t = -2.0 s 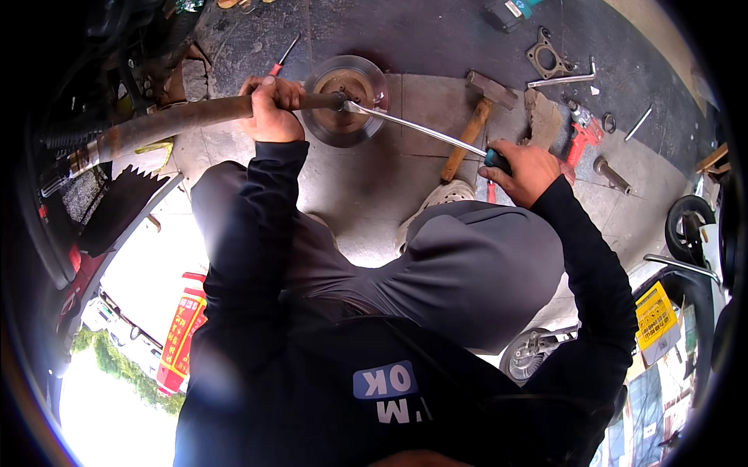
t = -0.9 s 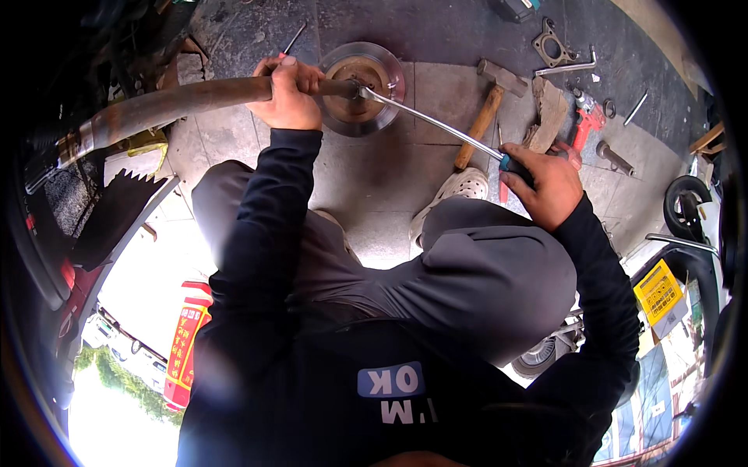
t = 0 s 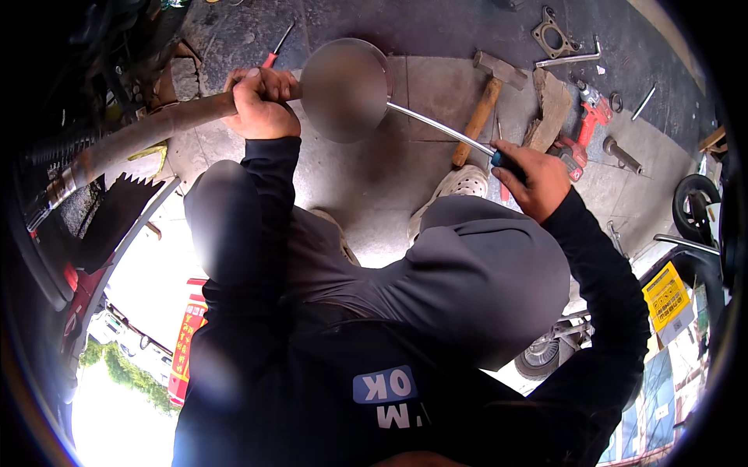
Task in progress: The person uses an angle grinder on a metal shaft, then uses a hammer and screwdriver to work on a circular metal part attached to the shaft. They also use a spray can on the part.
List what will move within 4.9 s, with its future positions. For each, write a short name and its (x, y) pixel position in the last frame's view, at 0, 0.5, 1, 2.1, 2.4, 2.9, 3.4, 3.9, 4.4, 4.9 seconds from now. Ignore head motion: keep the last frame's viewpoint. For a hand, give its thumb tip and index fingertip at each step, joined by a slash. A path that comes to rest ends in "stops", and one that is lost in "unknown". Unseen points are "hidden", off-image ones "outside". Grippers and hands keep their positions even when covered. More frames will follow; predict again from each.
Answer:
metal axle shaft with brake disc and hub: (213, 107) (209, 115) (216, 115) (225, 114) (213, 115) (221, 101) (219, 80) (264, 107) (313, 223) (249, 363)
long teal-handled flat screwdriver: (456, 134) (448, 136) (461, 119) (460, 114) (459, 118) (396, 116) (515, 179) (513, 193) (449, 460) (449, 460)
left hand: (253, 76)/(255, 83) (243, 81)/(247, 95) (251, 81)/(254, 93) (262, 82)/(264, 95) (241, 81)/(244, 92) (258, 71)/(260, 83) (259, 47)/(261, 65) (188, 77)/(201, 102) (74, 193)/(115, 220) (71, 183)/(108, 220)
right hand: (502, 174)/(499, 145) (494, 174)/(489, 145) (510, 157)/(502, 125) (509, 148)/(494, 116) (504, 153)/(491, 126) (441, 130)/(422, 107) (504, 205)/(517, 191) (502, 216)/(521, 206) (644, 277)/(589, 171) (588, 462)/(674, 371)

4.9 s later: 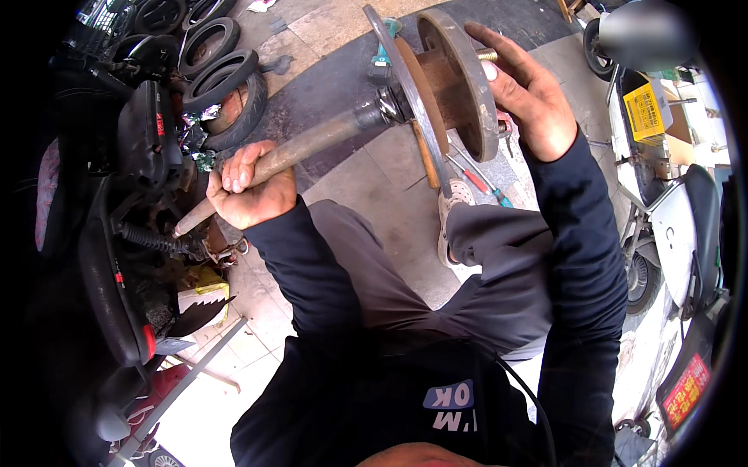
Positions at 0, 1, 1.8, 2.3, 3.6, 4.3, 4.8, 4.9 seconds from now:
metal axle shaft with brake disc and hub: (313, 140) (353, 152) (329, 167) (349, 158) (318, 158) (329, 199) (307, 142) (308, 136)
left hand: (209, 170)/(227, 194) (209, 177)/(229, 201) (187, 195)/(209, 221) (188, 187)/(212, 202) (259, 160)/(272, 166) (317, 186)/(322, 192) (302, 122)/(307, 124) (304, 117)/(310, 119)
right hand: (485, 66)/(466, 35) (482, 54)/(465, 51) (486, 58)/(466, 51) (477, 67)/(456, 68) (417, 100)/(416, 117) (430, 176)/(426, 181) (404, 151)/(395, 164) (402, 147)/(393, 160)

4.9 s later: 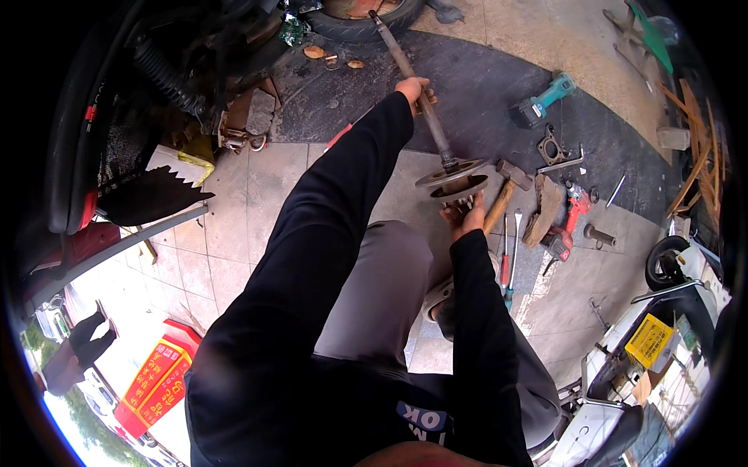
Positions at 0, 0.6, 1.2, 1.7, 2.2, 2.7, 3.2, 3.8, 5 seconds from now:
long teal-handled flat screwdriver: (514, 259) (514, 259) (511, 255) (500, 239) (502, 245) (501, 231) hidden hidden hidden
small red-handled screwdriver: (342, 133) (349, 126) (400, 135) (437, 140) (457, 149) (449, 103) (435, 124) (410, 152) (420, 168)
wooden-handled sledge hammer: (501, 200) (501, 200) (501, 200) (501, 200) (501, 200) (501, 200) (507, 187) stops
left hand: (425, 78)/(426, 85) (337, 142)/(329, 126) (392, 149)/(387, 143) (407, 154)/(400, 139) (435, 166)/(423, 153) (412, 124)/(404, 106) (404, 145)/(417, 125) (398, 166)/(426, 151) (399, 178)/(432, 166)
right hand: (480, 189)/(461, 190) (475, 194)/(462, 197) (501, 277)/(513, 259) (491, 265)/(499, 250) (497, 264)/(513, 247) (491, 246)/(504, 241) (485, 200)/(507, 197) (500, 205)/(516, 199) (495, 201)/(511, 193)

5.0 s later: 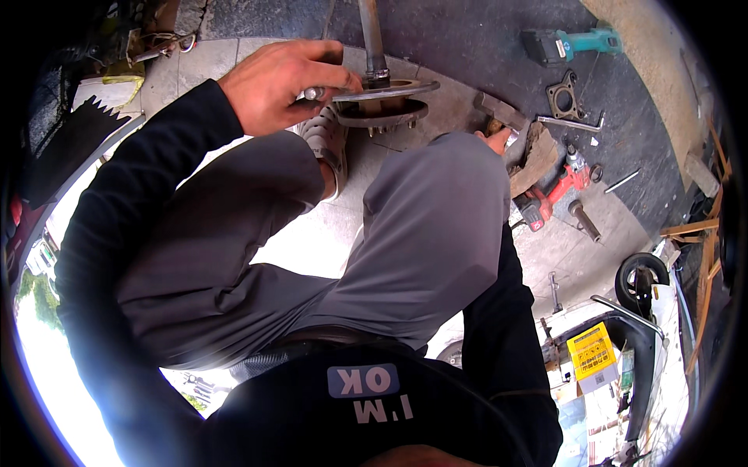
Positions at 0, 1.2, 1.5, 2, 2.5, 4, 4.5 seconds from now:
small red-handled screwdriver: (316, 93) (382, 76) (411, 73) (415, 70) (416, 62) (409, 49) hidden
wooden-handled sledge hammer: (496, 123) (528, 121) (541, 121) (404, 142) (432, 123) (501, 124) (495, 144)
left hand: (311, 95)/(359, 84) (367, 81)/(387, 78) (387, 79)/(406, 75) (392, 87)/(402, 69) (397, 81)/(414, 64) (402, 64)/(403, 46) (393, 66)/(391, 52)
right hand: (476, 133)/(500, 130) (517, 123)/(526, 119) (543, 133)/(548, 99) (491, 140)/(501, 104) (498, 124)/(509, 97) (486, 125)/(491, 125) (475, 177)/(481, 182)

